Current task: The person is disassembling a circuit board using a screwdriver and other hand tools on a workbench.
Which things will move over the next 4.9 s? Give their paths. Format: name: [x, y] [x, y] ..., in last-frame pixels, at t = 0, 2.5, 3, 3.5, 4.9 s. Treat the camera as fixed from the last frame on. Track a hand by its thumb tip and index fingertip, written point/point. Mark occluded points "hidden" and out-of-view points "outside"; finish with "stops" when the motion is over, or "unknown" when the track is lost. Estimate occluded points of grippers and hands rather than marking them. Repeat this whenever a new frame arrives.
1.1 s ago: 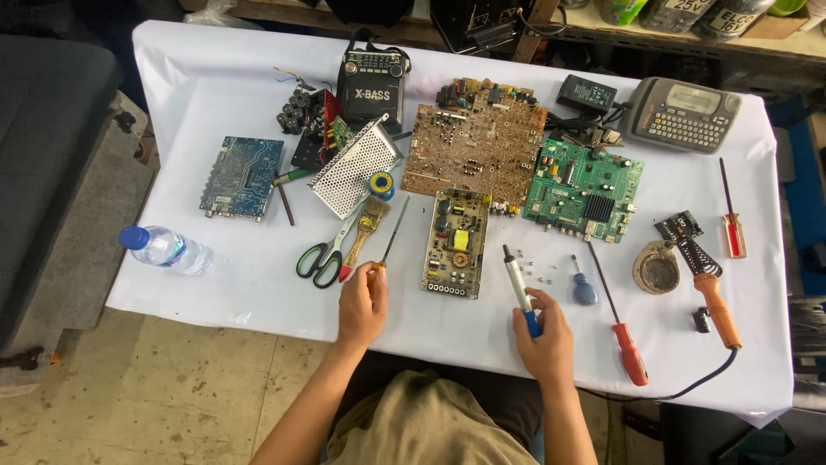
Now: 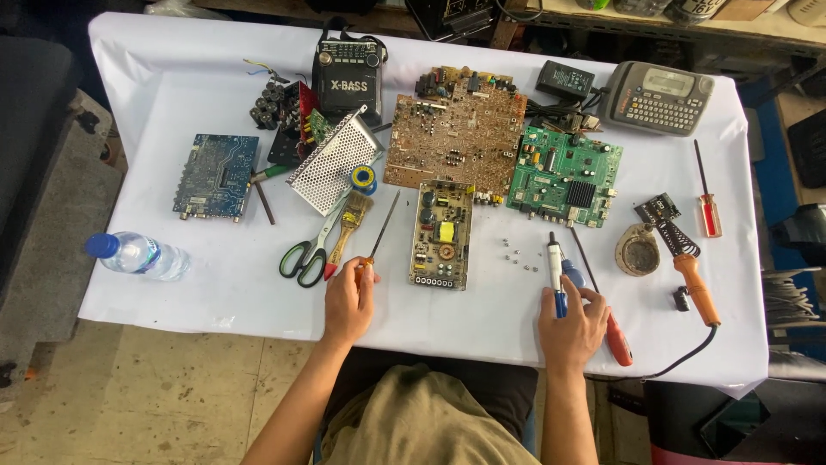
power supply board with yellow transformer: [441, 235] [441, 235] [441, 235] [441, 235] [439, 264]

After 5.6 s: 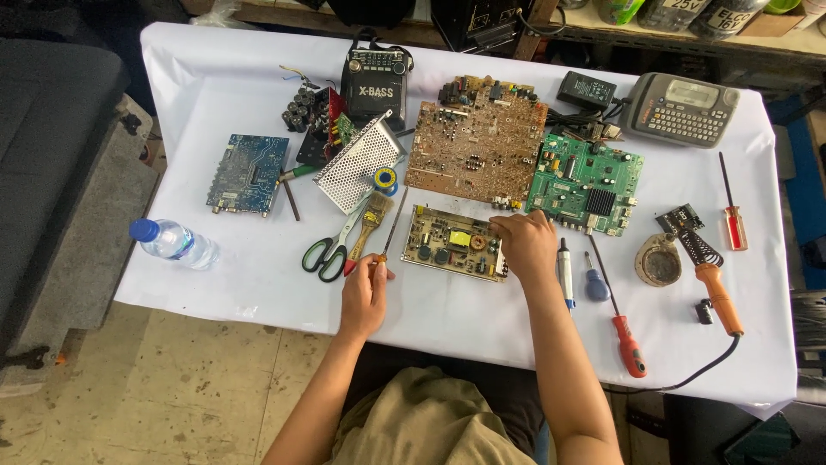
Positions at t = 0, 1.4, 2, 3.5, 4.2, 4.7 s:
yellow-handled screwdriver: [386, 249] [414, 249] [414, 252] [515, 289] [501, 288] [498, 289]
left hand: [383, 267]/[383, 262] [416, 267]/[415, 259] [417, 271]/[416, 267] [433, 410]/[468, 417] [395, 308]/[400, 292] [366, 273]/[352, 261]
right hand: [494, 226]/[494, 222] [504, 281]/[506, 261] [501, 283]/[504, 263] [490, 310]/[499, 306] [488, 305]/[490, 300] [486, 305]/[490, 299]

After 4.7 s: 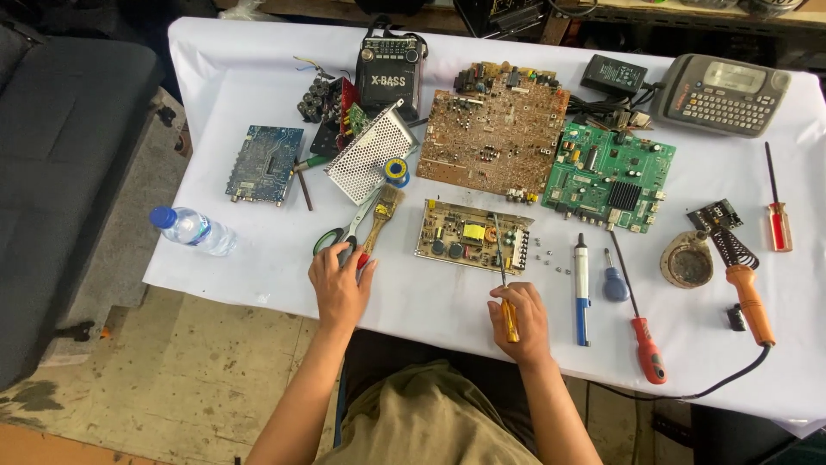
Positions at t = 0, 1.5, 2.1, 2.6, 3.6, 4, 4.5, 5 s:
yellow-handled screwdriver: [505, 284] [510, 279] [507, 287] [509, 282] [502, 198] [499, 204] stops
paintbrush with red-tipped handle: [377, 223] [457, 210] [430, 217] [424, 194] [432, 174] [430, 177] [435, 176] [438, 179]
left hand: [373, 263]/[361, 251] [468, 209]/[469, 198] [440, 219]/[440, 214] [434, 195]/[434, 189] [445, 178]/[449, 169] [443, 178]/[446, 166] [448, 175]/[448, 169] [449, 182]/[452, 175]
right hand: [492, 300]/[496, 294] [496, 299]/[502, 291] [492, 300]/[504, 288] [506, 298]/[513, 288] [503, 192]/[495, 195] [503, 199]/[502, 197] stops

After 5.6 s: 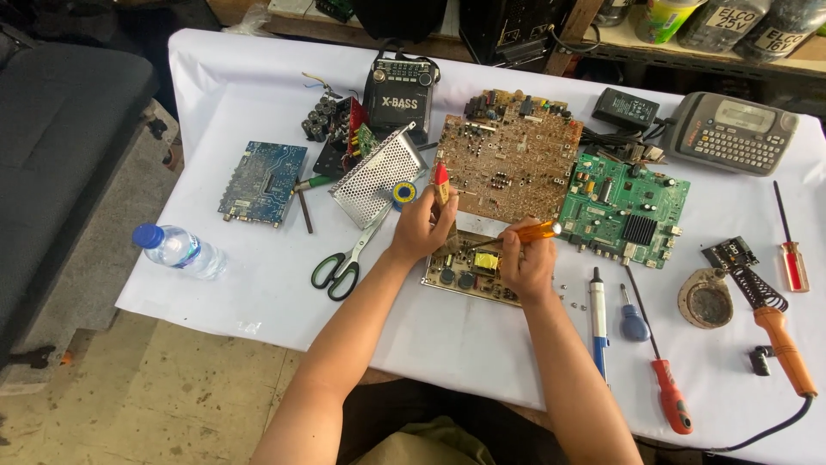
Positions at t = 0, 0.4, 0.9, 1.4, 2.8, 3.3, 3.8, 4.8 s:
yellow-handled screwdriver: [510, 238] [513, 238] [514, 235] [511, 239] [552, 242] [522, 266] [537, 237] [512, 242]
paintbrush with red-tipped handle: [443, 198] [448, 200] [440, 200] [453, 205] [434, 202] [438, 205] [454, 211] [438, 204]
left hand: [457, 201]/[457, 196] [461, 207]/[462, 198] [455, 200]/[456, 191] [468, 207]/[463, 201] [441, 200]/[442, 191] [444, 201]/[446, 191] [467, 210]/[466, 202] [449, 200]/[449, 189]
right hand: [513, 232]/[509, 232] [520, 231]/[516, 230] [518, 228]/[512, 228] [515, 233]/[510, 230] [562, 236]/[550, 236] [506, 267]/[505, 262] [549, 236]/[536, 234] [509, 241]/[505, 235]

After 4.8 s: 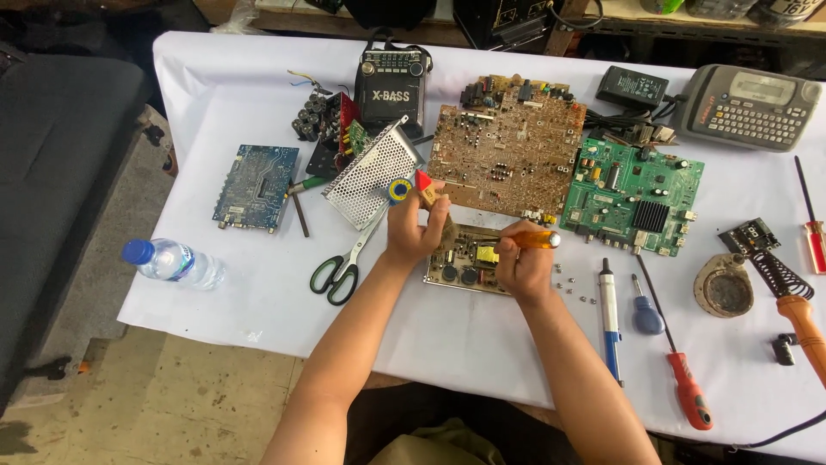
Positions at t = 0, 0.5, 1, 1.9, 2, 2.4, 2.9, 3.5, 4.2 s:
paintbrush with red-tipped handle: [432, 204] [448, 206] [445, 204] [453, 202] [462, 210] [454, 201] [449, 202] [438, 206] [446, 211]
left hand: [444, 200]/[444, 188] [462, 208]/[462, 195] [458, 206]/[461, 192] [467, 205]/[463, 193] [479, 215]/[467, 210] [468, 208]/[462, 204] [463, 204]/[461, 188] [451, 204]/[448, 193] [459, 215]/[456, 210]

